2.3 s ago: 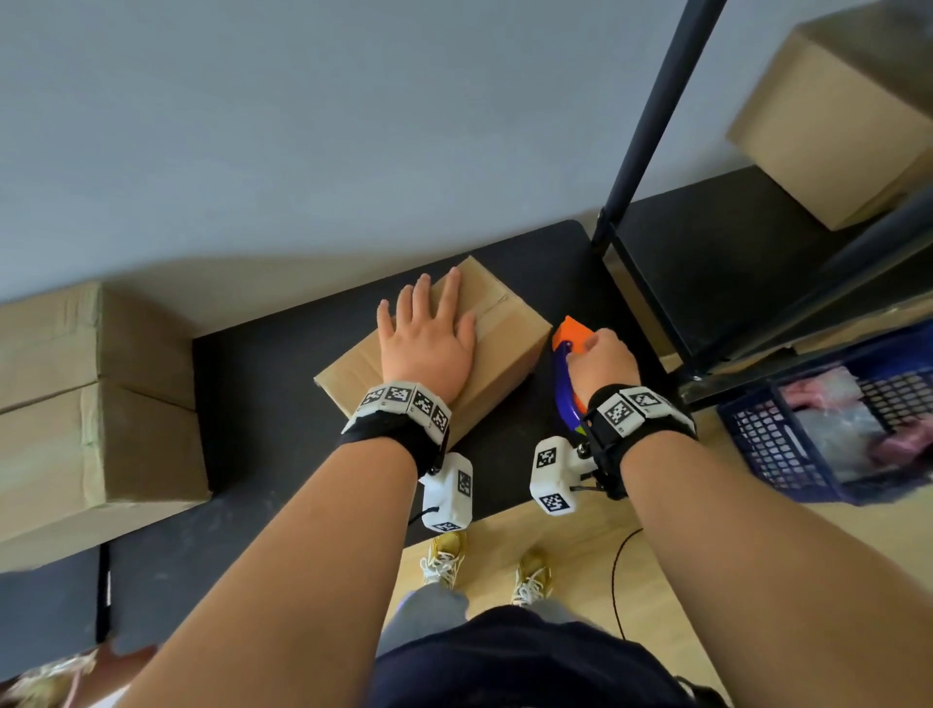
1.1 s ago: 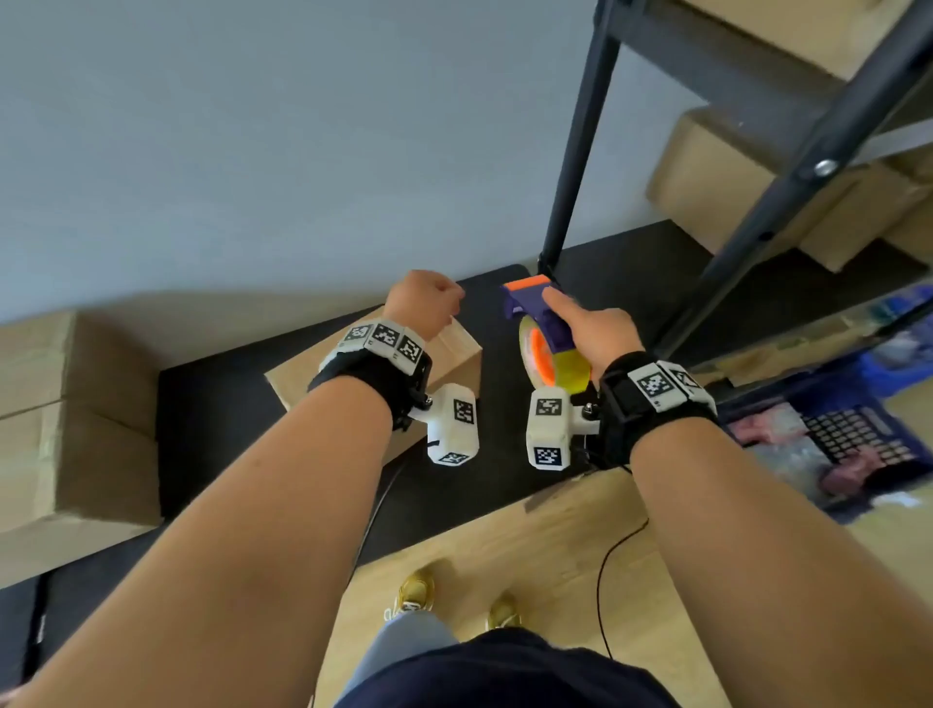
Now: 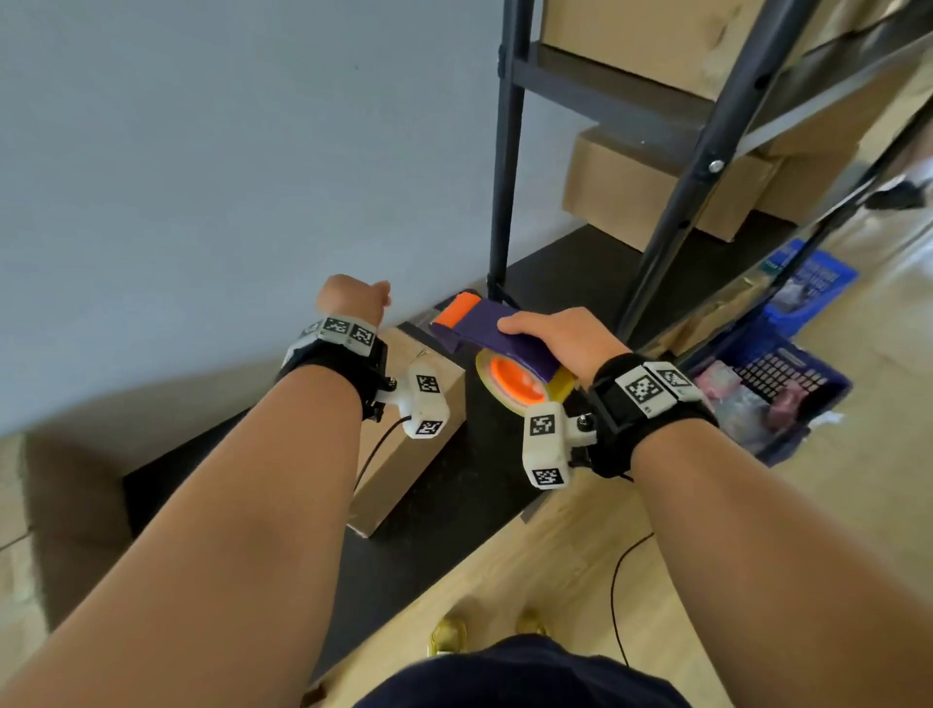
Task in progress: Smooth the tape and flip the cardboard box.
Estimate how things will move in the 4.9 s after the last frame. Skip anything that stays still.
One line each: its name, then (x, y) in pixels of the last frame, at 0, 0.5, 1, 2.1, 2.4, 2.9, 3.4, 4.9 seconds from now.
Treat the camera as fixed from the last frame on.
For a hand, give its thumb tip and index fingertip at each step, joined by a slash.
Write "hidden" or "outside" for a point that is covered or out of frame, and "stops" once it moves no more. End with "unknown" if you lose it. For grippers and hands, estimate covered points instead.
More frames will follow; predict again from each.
small brown cardboard box: (402, 432) (402, 432) (402, 432) (402, 432) (402, 432) (402, 432) (402, 432) (415, 413)
orange and purple tape dispenser: (503, 347) (516, 383) (511, 386) (507, 393) (520, 404) (525, 412) (506, 384) (510, 379)
left hand: (385, 294)/(383, 310) (386, 310)/(380, 328) (385, 318)/(382, 338) (427, 345)/(383, 319) (425, 345)/(382, 317) (426, 346)/(380, 319) (425, 346)/(379, 320) (401, 351)/(356, 355)
right hand: (499, 322)/(510, 343) (509, 356)/(523, 379) (498, 356)/(516, 379) (501, 367)/(523, 402) (515, 376)/(535, 408) (516, 390)/(538, 419) (497, 357)/(520, 367) (449, 355)/(457, 372)

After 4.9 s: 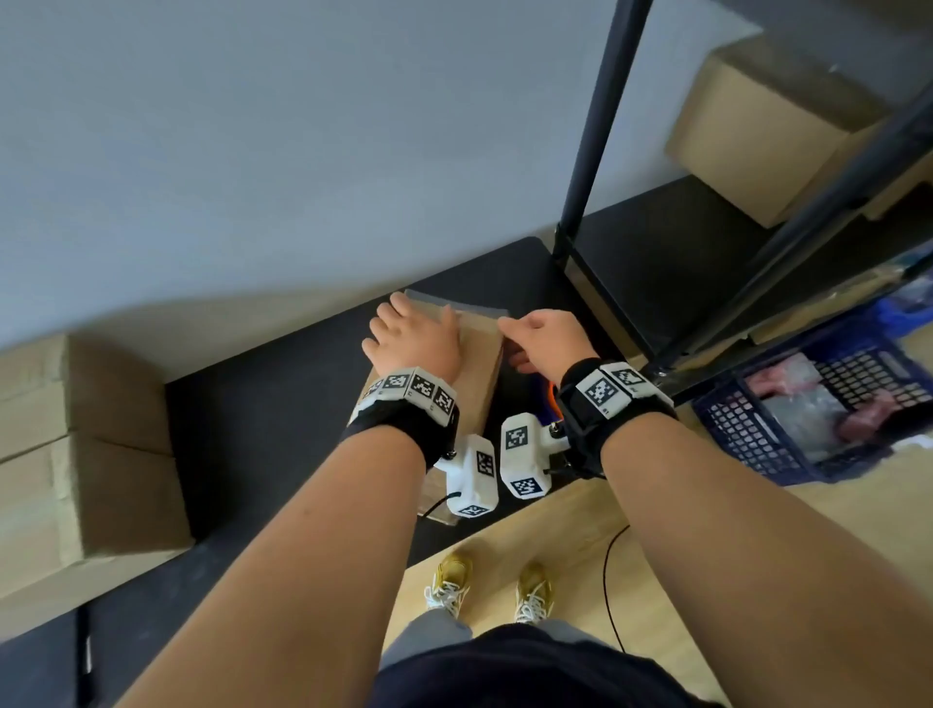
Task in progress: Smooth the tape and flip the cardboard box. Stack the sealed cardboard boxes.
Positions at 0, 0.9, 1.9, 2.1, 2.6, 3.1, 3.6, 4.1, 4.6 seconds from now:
small brown cardboard box: (452, 391) (457, 417) (465, 414) (464, 415) (461, 417) (433, 422) (358, 413) (341, 407) (211, 389)
left hand: (447, 307)/(398, 302) (398, 337)/(426, 319) (444, 324)/(425, 326) (443, 326)/(418, 313) (445, 328)/(431, 329) (391, 347)/(361, 310) (293, 405)/(228, 404) (279, 400)/(222, 390) (160, 448)/(163, 430)
right hand: (500, 319)/(506, 340) (493, 319)/(471, 315) (479, 313)/(485, 312) (480, 314)/(502, 301) (470, 321)/(456, 319) (479, 327)/(487, 341) (451, 345)/(459, 371) (443, 345)/(447, 361) (322, 367)/(335, 361)

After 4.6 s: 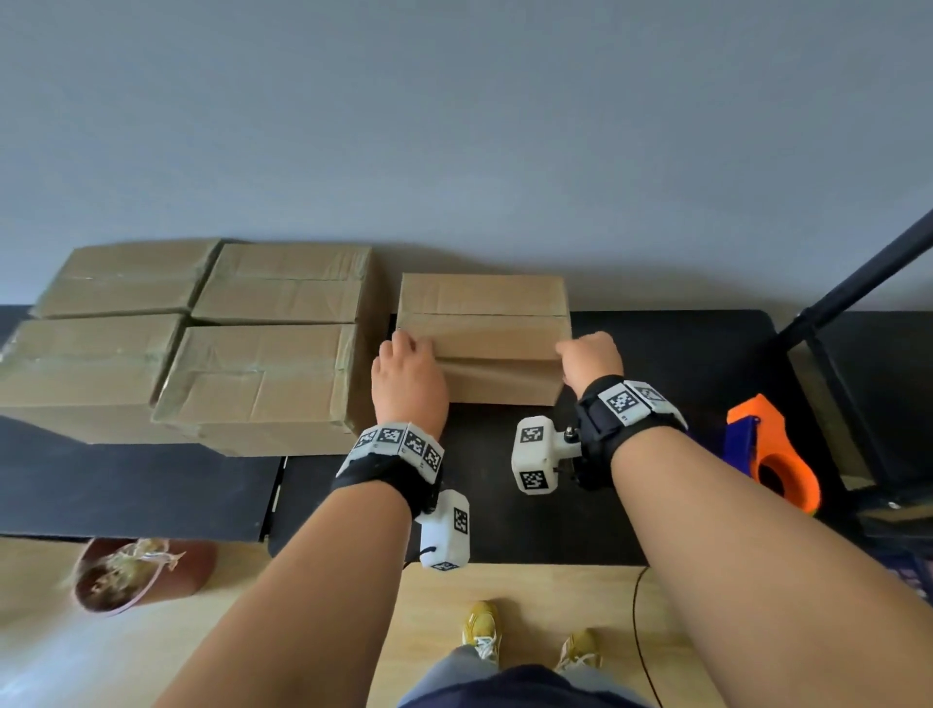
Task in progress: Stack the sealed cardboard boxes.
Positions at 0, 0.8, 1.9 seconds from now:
small brown cardboard box: (483, 333) (453, 300) (469, 305)
orange and purple tape dispenser: (770, 453) (770, 453) (615, 392)
left hand: (422, 362)/(424, 350) (478, 357)/(486, 328) (526, 428)/(517, 391)
right hand: (559, 351)/(564, 352) (623, 377)/(613, 362) (609, 425)/(608, 406)

